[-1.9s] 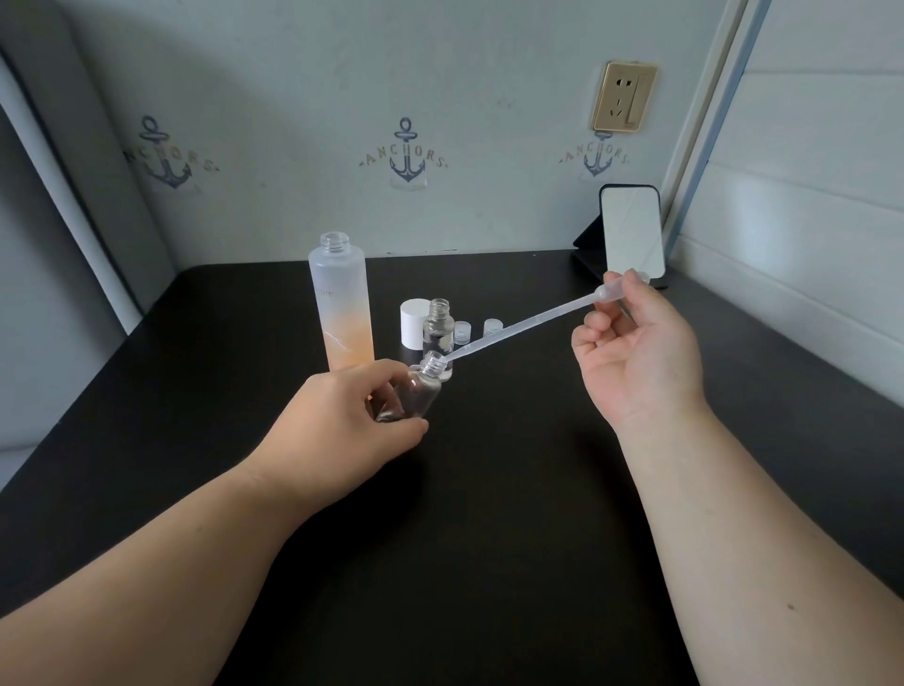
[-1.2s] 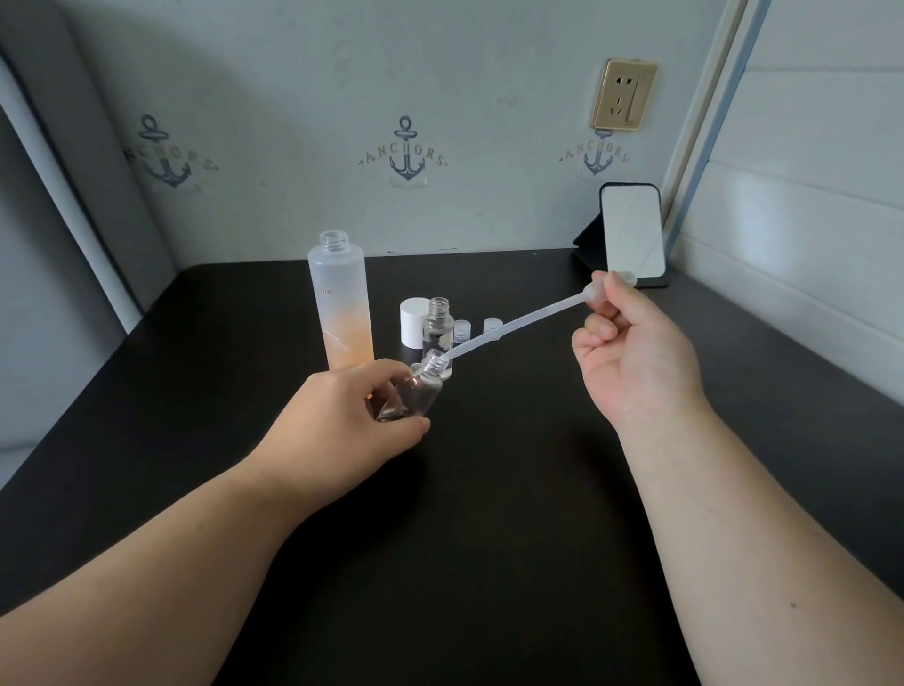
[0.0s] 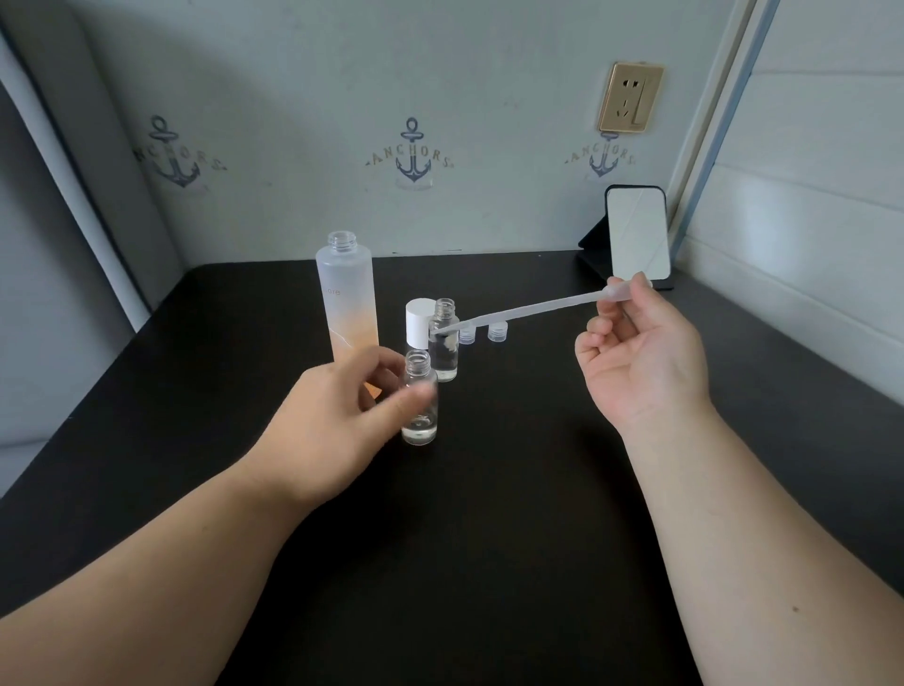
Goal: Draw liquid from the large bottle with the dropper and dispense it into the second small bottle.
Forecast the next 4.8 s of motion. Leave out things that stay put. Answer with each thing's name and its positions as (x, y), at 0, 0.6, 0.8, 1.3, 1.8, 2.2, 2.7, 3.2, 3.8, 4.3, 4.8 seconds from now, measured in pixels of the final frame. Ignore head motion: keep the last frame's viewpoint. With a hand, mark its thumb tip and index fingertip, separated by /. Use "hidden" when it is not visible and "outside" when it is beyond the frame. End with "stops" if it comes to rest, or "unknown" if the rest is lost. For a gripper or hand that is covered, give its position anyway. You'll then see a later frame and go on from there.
clear plastic dropper: (544, 307) (538, 309) (529, 304) (532, 271) (541, 282) (517, 299) (474, 325) (473, 328) (505, 306) (542, 288) (540, 310)
large frosted orange bottle: (350, 317) (350, 317) (351, 318) (368, 321) (366, 328) (379, 341) (394, 347) (395, 348) (384, 345) (368, 328) (356, 319)
left hand: (431, 384)/(414, 377) (381, 345)/(344, 306) (378, 343)/(351, 319) (385, 355)/(371, 312) (368, 359)/(359, 311) (370, 374)/(370, 325) (379, 377)/(374, 321) (381, 376)/(376, 322) (375, 374)/(367, 318) (367, 356)/(351, 306) (379, 349)/(362, 335)
right hand: (620, 280)/(602, 287) (605, 285)/(593, 287) (605, 285)/(592, 289) (619, 271)/(614, 274) (618, 273)/(605, 275) (582, 282)/(577, 278) (531, 304)/(525, 296) (533, 306)/(517, 310) (572, 282)/(557, 290) (614, 282)/(602, 291) (613, 286)/(605, 296)

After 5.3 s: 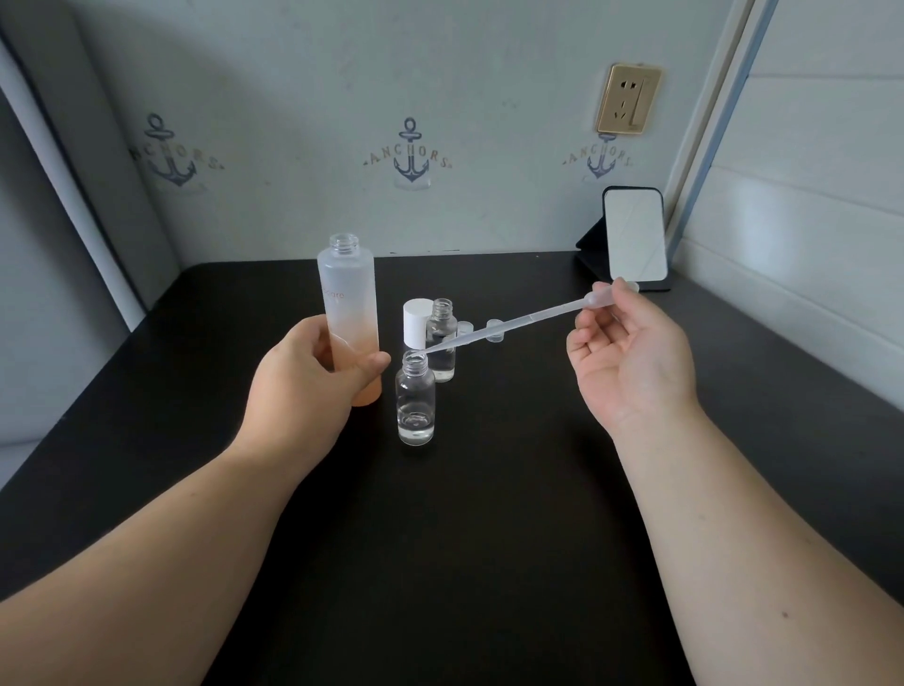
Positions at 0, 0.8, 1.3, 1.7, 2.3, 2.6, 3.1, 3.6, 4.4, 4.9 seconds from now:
clear plastic dropper: (531, 318) (534, 316) (536, 314) (546, 318) (540, 317) (541, 318) (537, 311) (535, 308) (521, 292) (527, 275)
left hand: (382, 351)/(351, 322) (355, 377)/(369, 348) (442, 420)/(416, 396) (422, 425)/(427, 402) (422, 425)/(426, 399) (422, 425)/(429, 392) (426, 427)/(423, 396) (367, 370)/(392, 363) (387, 347)/(366, 319) (380, 352)/(370, 307)

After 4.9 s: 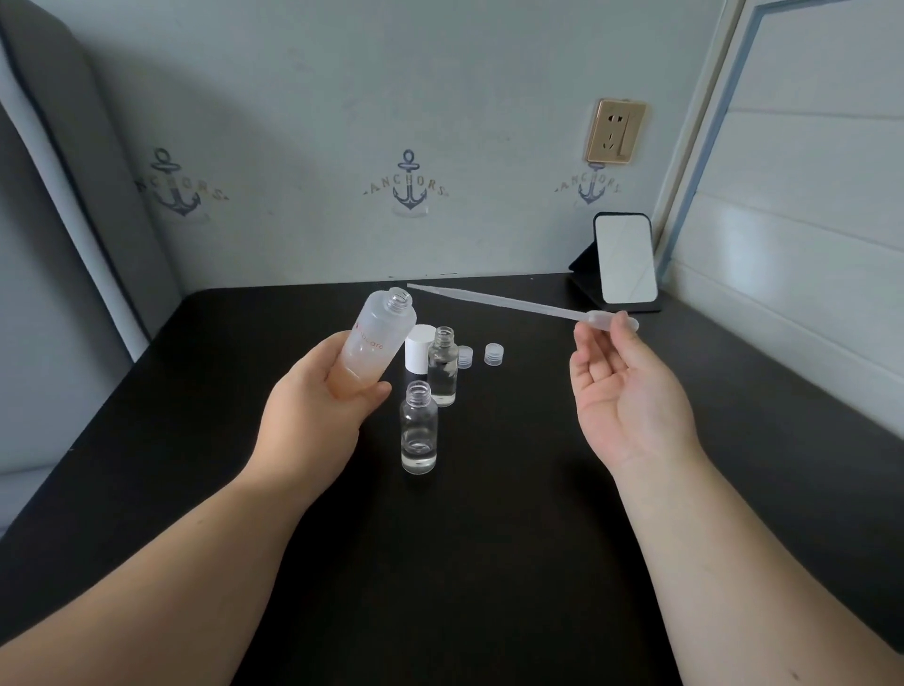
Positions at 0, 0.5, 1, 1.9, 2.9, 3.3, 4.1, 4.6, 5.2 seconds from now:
clear plastic dropper: (525, 306) (532, 319) (495, 342) (489, 352) (539, 344) (537, 355) stops
large frosted orange bottle: (366, 352) (360, 357) (383, 370) (386, 374) (355, 350) stops
left hand: (385, 380)/(377, 339) (366, 382)/(359, 336) (370, 401)/(372, 348) (377, 403)/(375, 347) (383, 376)/(363, 353) (389, 374)/(355, 345) (384, 428)/(396, 390) (438, 447)/(423, 420) (434, 447)/(426, 413)
right hand: (608, 317)/(601, 320) (607, 319)/(595, 322) (558, 332)/(554, 334) (556, 338)/(544, 336) (611, 330)/(607, 335) (607, 329)/(599, 337) (607, 328)/(593, 335) (611, 327)/(599, 332) (609, 331)/(618, 337)

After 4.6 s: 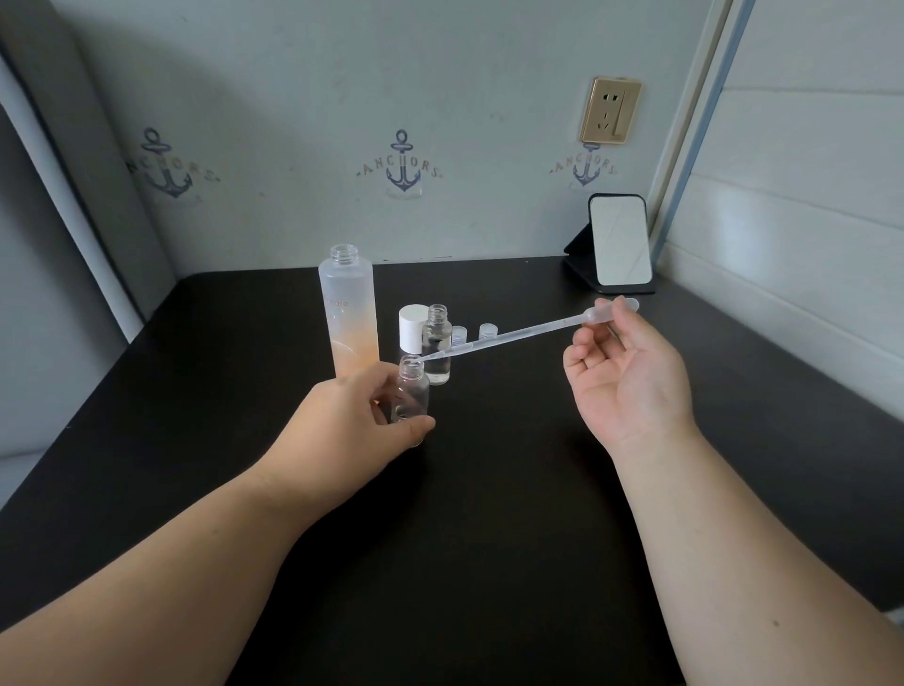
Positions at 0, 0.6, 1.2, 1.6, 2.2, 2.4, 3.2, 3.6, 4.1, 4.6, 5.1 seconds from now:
clear plastic dropper: (531, 331) (533, 332) (534, 334) (532, 322) (529, 319) (521, 318) (526, 296) (534, 302) (498, 329) (443, 358) (463, 349)
large frosted orange bottle: (350, 327) (350, 327) (350, 327) (350, 327) (350, 327) (350, 327) (369, 332) (368, 338) (390, 354) (398, 361) (397, 360)
left hand: (431, 421)/(416, 394) (427, 420)/(419, 387) (429, 421)/(421, 380) (442, 428)/(412, 407) (355, 385)/(382, 359) (328, 347)/(311, 317) (386, 367)/(376, 322) (378, 371)/(381, 326) (368, 387)/(371, 336) (377, 386)/(378, 336) (377, 387)/(378, 334)
right hand: (602, 302)/(590, 306) (601, 306)/(608, 311) (598, 310)/(610, 313) (605, 306)/(612, 312) (597, 308)/(595, 314) (594, 311)/(599, 313) (608, 300)/(613, 304) (610, 302)/(613, 308) (557, 316)/(554, 313) (497, 341)/(489, 345) (528, 327)/(511, 331)

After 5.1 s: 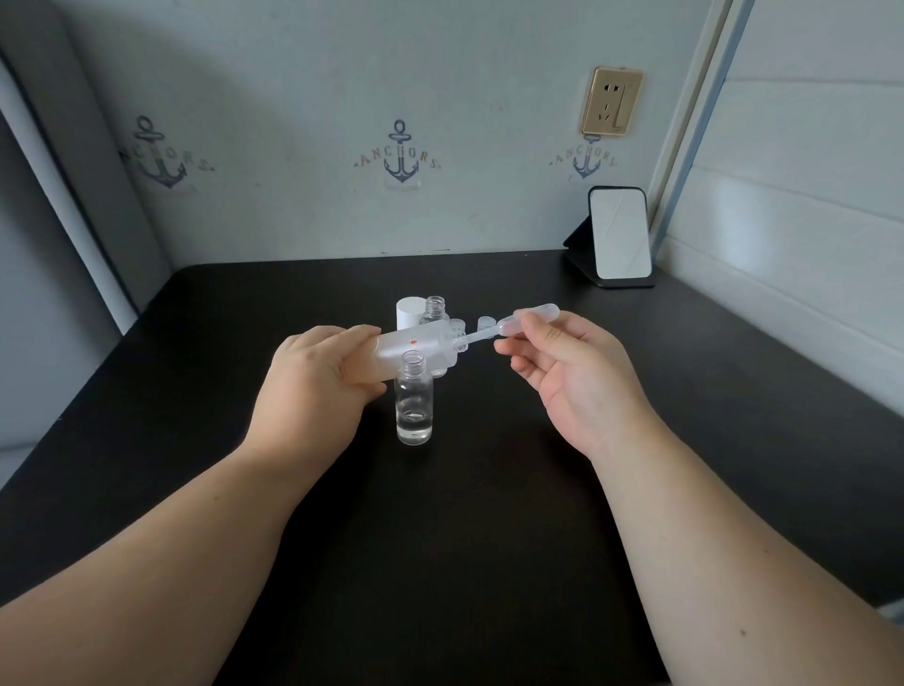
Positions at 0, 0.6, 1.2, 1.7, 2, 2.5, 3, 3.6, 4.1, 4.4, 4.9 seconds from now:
clear plastic dropper: (460, 341) (517, 314) (530, 311) (527, 326) (529, 325) stops
large frosted orange bottle: (394, 352) (380, 346) (354, 315) stops
left hand: (374, 379)/(375, 326) (366, 378)/(365, 325) (368, 352)/(355, 340) (378, 347)/(346, 329) (365, 349)/(337, 317) (366, 367)/(385, 360) (434, 419)/(417, 401) (427, 417)/(419, 388) stops
right hand: (527, 319)/(510, 323) (588, 297)/(588, 303) (605, 301)/(612, 305) (600, 299)/(601, 303) (600, 297)/(594, 305) (601, 296)/(592, 305) (601, 295)/(594, 303) (605, 296)/(605, 302) (606, 297)/(609, 299) (605, 297)/(612, 301) (600, 301)/(604, 301)

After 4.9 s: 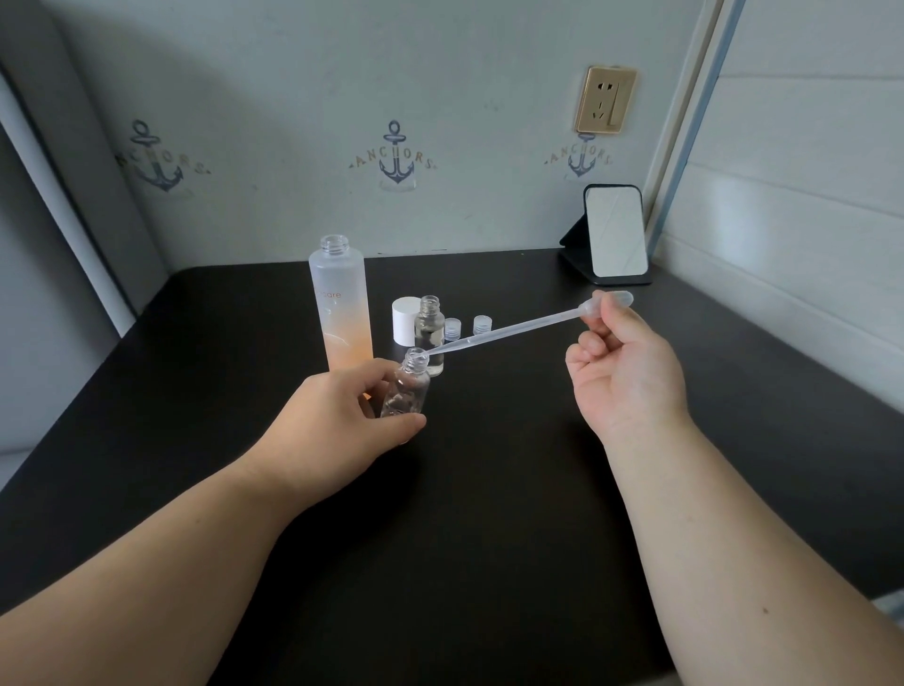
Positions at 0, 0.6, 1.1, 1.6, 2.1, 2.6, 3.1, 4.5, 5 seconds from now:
clear plastic dropper: (530, 325) (528, 327) (526, 320) (522, 312) (521, 312) (522, 283) (525, 293) (442, 344) (458, 336)
large frosted orange bottle: (342, 320) (342, 320) (342, 320) (342, 320) (343, 320) (358, 320) (357, 329) (394, 352) (390, 350)
left hand: (424, 415)/(416, 386) (422, 416)/(416, 387) (428, 419)/(417, 388) (411, 400)/(406, 375) (370, 347)/(338, 313) (373, 355)/(361, 316) (360, 361)/(353, 320) (378, 378)/(377, 332) (374, 378)/(368, 327)
right hand: (593, 299)/(597, 298) (590, 300)/(589, 299) (597, 297)/(590, 300) (589, 300)/(585, 303) (584, 301)/(596, 302) (600, 293)/(603, 294) (601, 294)/(604, 299) (498, 330)/(494, 322) (523, 317)/(511, 310)

